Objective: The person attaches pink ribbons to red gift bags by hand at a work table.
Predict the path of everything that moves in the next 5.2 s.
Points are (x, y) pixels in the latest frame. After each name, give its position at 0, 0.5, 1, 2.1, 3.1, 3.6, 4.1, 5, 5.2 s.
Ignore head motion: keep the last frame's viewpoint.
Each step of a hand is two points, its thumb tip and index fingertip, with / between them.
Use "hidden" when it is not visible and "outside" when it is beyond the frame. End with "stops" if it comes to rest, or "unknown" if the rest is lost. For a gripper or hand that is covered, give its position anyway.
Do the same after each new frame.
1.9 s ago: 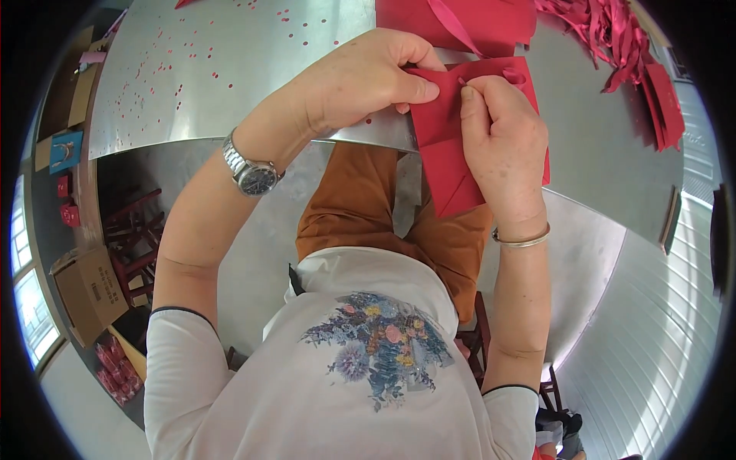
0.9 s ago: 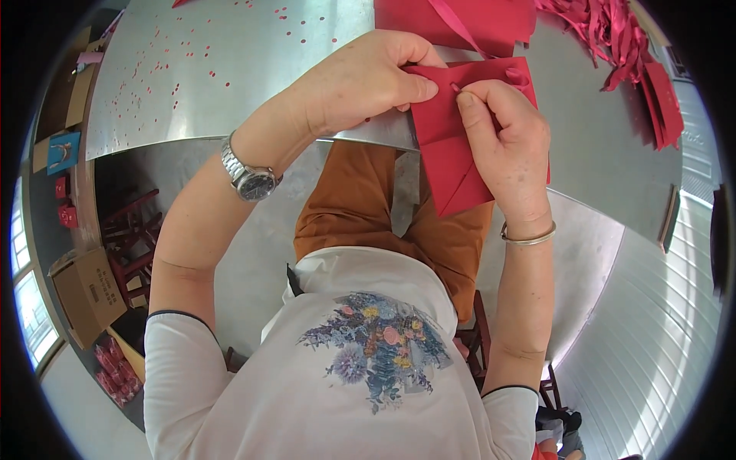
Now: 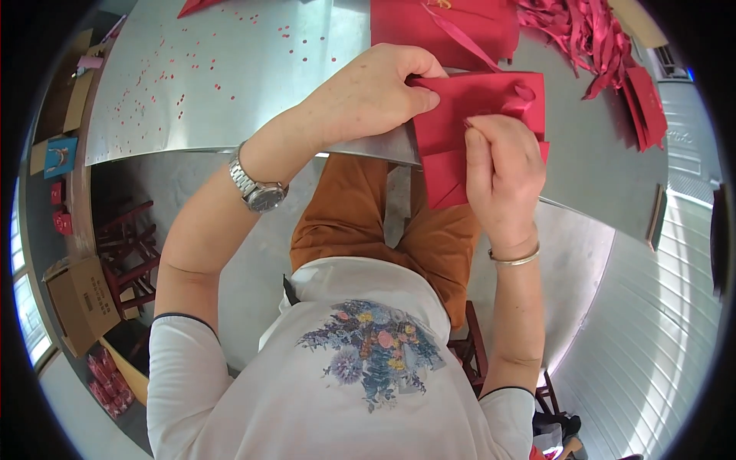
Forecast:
red gift bag with gold logo: (471, 138) (540, 193) (569, 205) (561, 179) (553, 157) (521, 151) (512, 150) (492, 170) (494, 171)
pink satin ribbon: (517, 101) (581, 136) (597, 186) (589, 148) (550, 95) (532, 96) (529, 98) (479, 128) (482, 128)
left hand: (433, 98)/(437, 94) (544, 137)/(544, 130) (568, 153)/(570, 146) (545, 139)/(555, 130) (513, 126)/(516, 119) (499, 120)/(500, 116) (494, 121)/(490, 118) (426, 41)/(423, 43) (425, 43)/(423, 45)
right hand: (472, 125)/(476, 123) (595, 148)/(599, 148) (605, 206)/(610, 205) (564, 158)/(569, 177) (517, 134)/(544, 118) (493, 135)/(517, 131) (483, 136)/(511, 130) (534, 155)/(540, 135) (542, 154)/(547, 138)

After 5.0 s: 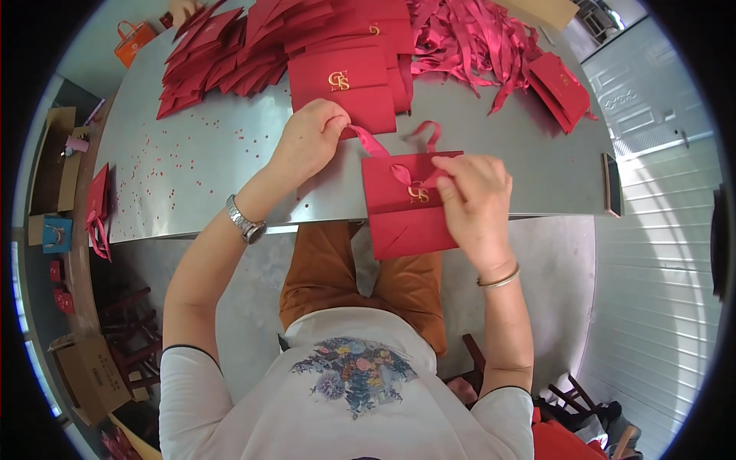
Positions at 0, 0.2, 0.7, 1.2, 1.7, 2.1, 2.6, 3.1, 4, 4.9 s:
red gift bag with gold logo: (414, 205) (417, 205) (418, 198) (411, 215) (404, 209) (411, 208) (414, 208) (411, 216) (433, 138) (425, 138)
pink satin ribbon: (403, 175) (405, 174) (420, 154) (414, 184) (409, 173) (429, 175) (428, 183) (420, 181) (385, 79) (385, 79)
left hand: (343, 118)/(342, 120) (342, 121)/(342, 122) (341, 130)/(341, 131) (340, 99)/(336, 97) (357, 74)/(356, 65) (418, 180)/(421, 167) (419, 183)/(411, 177) (409, 185)/(400, 180) unknown
right hand: (442, 181)/(440, 163) (450, 178)/(449, 163) (435, 163)/(450, 148) (445, 201)/(468, 167) (441, 199)/(459, 166) (443, 198)/(457, 173) (454, 149)/(456, 153) (446, 142)/(445, 149) (435, 183)/(459, 157) (498, 116)/(492, 107)

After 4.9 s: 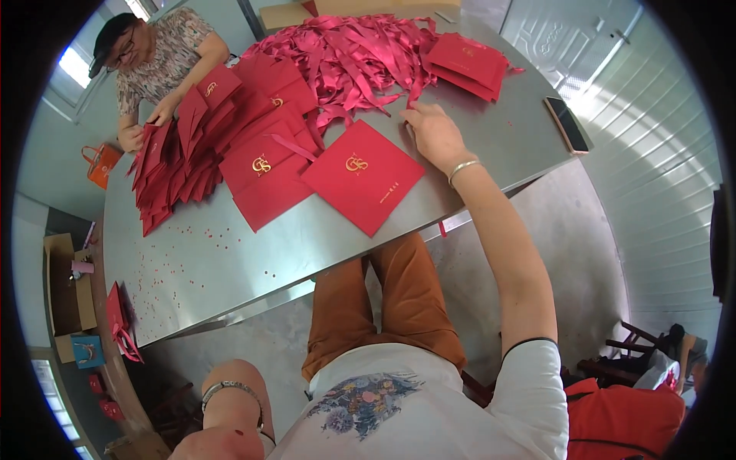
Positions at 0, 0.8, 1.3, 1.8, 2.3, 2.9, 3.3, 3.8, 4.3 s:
red gift bag with gold logo: (362, 176) (371, 178) (364, 187) (355, 227) (354, 234) (356, 237) (358, 239) (348, 249) (346, 251)
pink satin ribbon: (294, 147) (286, 136) (310, 145) (340, 155) (333, 158) (329, 162) (337, 157) (332, 166) (327, 174)
pink satin ribbon: (413, 99) (422, 137) (406, 140) (397, 152) (393, 153) (394, 158) (393, 148) (408, 144) (405, 157)
left hand: outside (349, 151)/(338, 142) (349, 151)/(354, 138) (339, 190)/(346, 183) (337, 197)/(343, 188) (340, 198)/(343, 193) (336, 194)/(341, 182) (318, 204)/(329, 200) (311, 207)/(318, 203)
right hand: (417, 124)/(410, 118) (388, 186)/(385, 181) (385, 195)/(383, 190) (361, 189)/(363, 184) (358, 190)/(359, 187) (355, 196)/(357, 190) (354, 185)/(358, 189) (340, 206)/(348, 195) (341, 219)/(341, 205)

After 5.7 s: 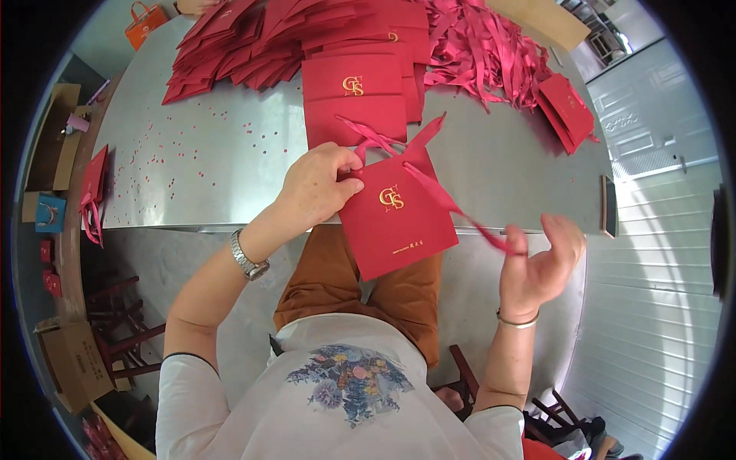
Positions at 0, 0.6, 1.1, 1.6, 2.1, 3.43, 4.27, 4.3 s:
red gift bag with gold logo: (397, 210) (395, 207) (403, 198) (403, 190) (390, 202) (392, 207) (481, 213) (480, 213)
pink satin ribbon: (397, 140) (390, 137) (397, 126) (395, 121) (389, 124) (397, 135) (515, 153) (514, 151)
pink satin ribbon: (449, 202) (423, 206) (431, 204) (433, 191) (405, 177) (426, 159) (546, 196) (544, 202)
left hand: (354, 185)/(353, 170) (359, 174)/(357, 159) (368, 159)/(365, 146) (367, 156)/(367, 139) (367, 168)/(375, 154) (363, 179)/(380, 158) (473, 184)/(477, 175) (472, 183)/(476, 175)
right hand: (508, 223)/(536, 219) (425, 275)/(414, 260) (411, 283)/(407, 277) (427, 272)/(428, 267) (413, 182)/(402, 163) (397, 175)/(400, 169) (501, 197)/(512, 194) (495, 198)/(506, 196)

